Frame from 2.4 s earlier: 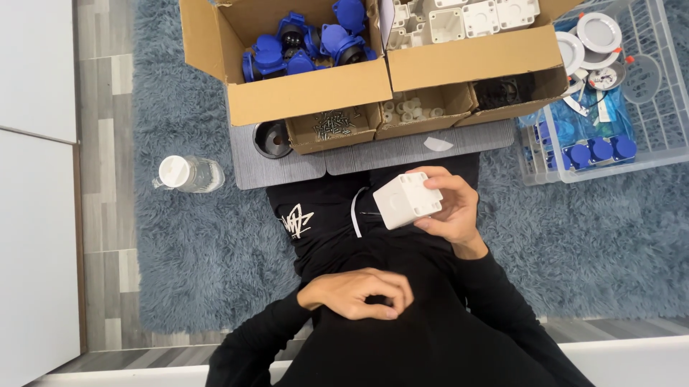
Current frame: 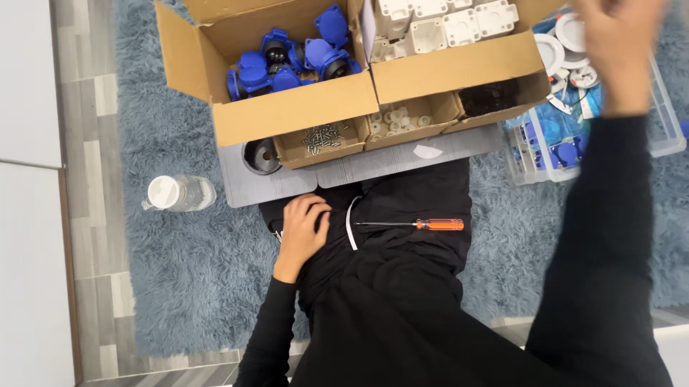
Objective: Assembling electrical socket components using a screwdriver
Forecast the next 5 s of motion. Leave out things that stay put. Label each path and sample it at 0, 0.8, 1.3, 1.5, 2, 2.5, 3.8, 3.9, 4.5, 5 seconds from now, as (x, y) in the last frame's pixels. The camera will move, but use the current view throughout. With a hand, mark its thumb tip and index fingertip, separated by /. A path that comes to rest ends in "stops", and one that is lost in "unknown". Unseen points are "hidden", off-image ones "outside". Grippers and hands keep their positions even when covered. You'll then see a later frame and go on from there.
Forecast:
white socket box with blue cover: (532, 131) (532, 131) (532, 131) (532, 131) (486, 80) (508, 97) (425, 189) (426, 188) (433, 188) (432, 186)
left hand: (327, 215)/(329, 211) (311, 219)/(312, 218) (306, 216)/(306, 213) (302, 214)/(303, 212) (307, 221)/(308, 219) (310, 228)/(310, 228) (406, 199)/(407, 173) (404, 195)/(408, 172) (411, 186)/(398, 181) (401, 188)/(415, 185)
right hand: outside/(610, 5) (529, 79)/(549, 62) (513, 74)/(525, 63) (515, 67)/(526, 55) (487, 96)/(466, 81) (497, 107)/(508, 82) (407, 198)/(408, 168) stops

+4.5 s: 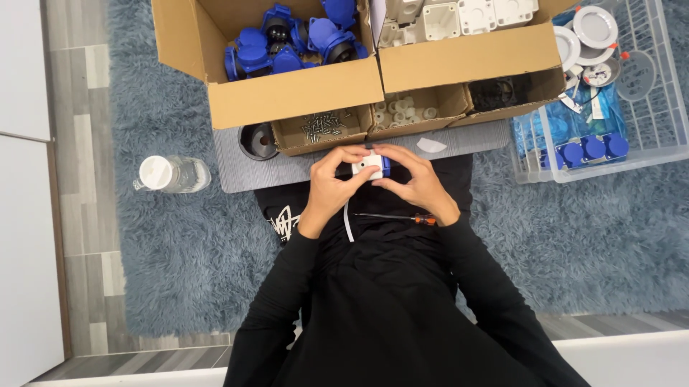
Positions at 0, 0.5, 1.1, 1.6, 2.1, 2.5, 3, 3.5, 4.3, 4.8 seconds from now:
white socket box with blue cover: (371, 167) (371, 164) (369, 167) (365, 164) (365, 167) (361, 168) stops
white cable gland: (364, 164) hidden hidden hidden (359, 157) (347, 147) (345, 146) (324, 150) (337, 141) (339, 140)
left hand: (375, 168)/(362, 162) (364, 169)/(378, 167) (374, 175)/(381, 165) (373, 168)/(371, 157) (362, 164)/(364, 149) (334, 144)/(353, 138) (334, 144)/(340, 137) (297, 134)/(332, 140) (322, 138)/(338, 133) (324, 141)/(339, 125)

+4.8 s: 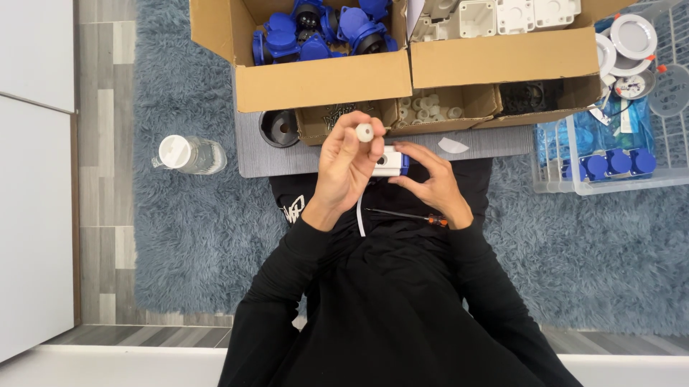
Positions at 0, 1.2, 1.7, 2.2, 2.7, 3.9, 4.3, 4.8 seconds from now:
orange-handled screwdriver: (417, 217) (417, 217) (417, 217) (424, 216) (442, 210) (474, 177) stops
white cable gland: (365, 132) (409, 127) hidden hidden hidden hidden hidden hidden
left hand: (350, 132)/(366, 118) (423, 136)/(410, 134) (419, 147)/(424, 140) (407, 171)/(405, 147) stops
right hand: (390, 178)/(395, 145) (390, 175)/(400, 145) (391, 176)/(404, 143) (443, 214)/(446, 203) (475, 217)/(471, 205) (523, 179)/(516, 169) (520, 172)/(509, 178) (508, 182)/(506, 169)

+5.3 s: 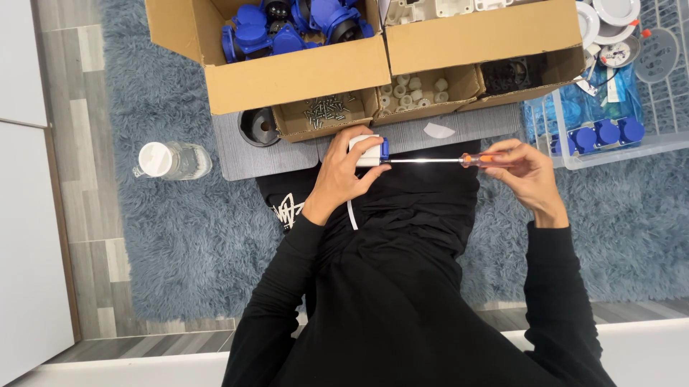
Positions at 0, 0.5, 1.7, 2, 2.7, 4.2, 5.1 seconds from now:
right hand: (486, 169)/(494, 156) (492, 154)/(490, 149) (498, 146)/(485, 154) (493, 164)/(492, 156) (487, 165)/(492, 153) (489, 168)/(490, 152) (495, 158)/(486, 157)

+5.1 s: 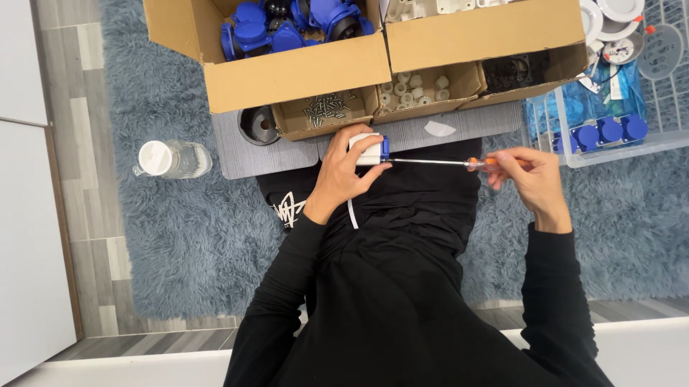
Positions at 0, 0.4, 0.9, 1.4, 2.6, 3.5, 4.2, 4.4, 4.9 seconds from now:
orange-handled screwdriver: (463, 163) (463, 160) (464, 162) (471, 161) (472, 158) (476, 155) (465, 158) (462, 158) (459, 160)
small metal screw: hidden hidden hidden (394, 159) (342, 109) hidden hidden hidden hidden
left hand: (390, 163)/(380, 137) (390, 162)/(380, 137) (390, 162)/(380, 137) (392, 164)/(381, 136) (337, 114)/(341, 118) (377, 163)/(375, 139) (380, 161)/(375, 141) (380, 162)/(377, 140) (390, 164)/(379, 139)
right hand: (496, 155)/(488, 155) (492, 170)/(495, 154) (498, 164)/(496, 155) (504, 173)/(513, 167) (507, 171)/(517, 167) (523, 153)/(525, 151) (508, 158)/(512, 152) (508, 155)/(512, 147) (497, 159)/(499, 150)

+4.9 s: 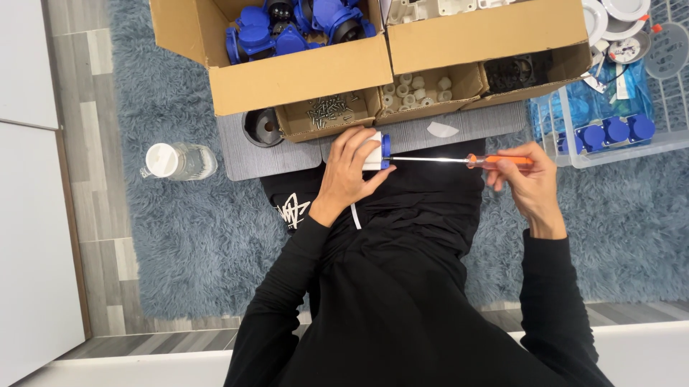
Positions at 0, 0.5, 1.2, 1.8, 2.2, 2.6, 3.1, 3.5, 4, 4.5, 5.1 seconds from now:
right hand: (500, 159)/(502, 150) (501, 160)/(492, 151) (498, 155)/(486, 154) (491, 165)/(496, 149) (492, 161)/(493, 152) (500, 149)/(486, 152) (488, 165)/(492, 146) (494, 162)/(494, 154) (493, 164)/(490, 155) stops

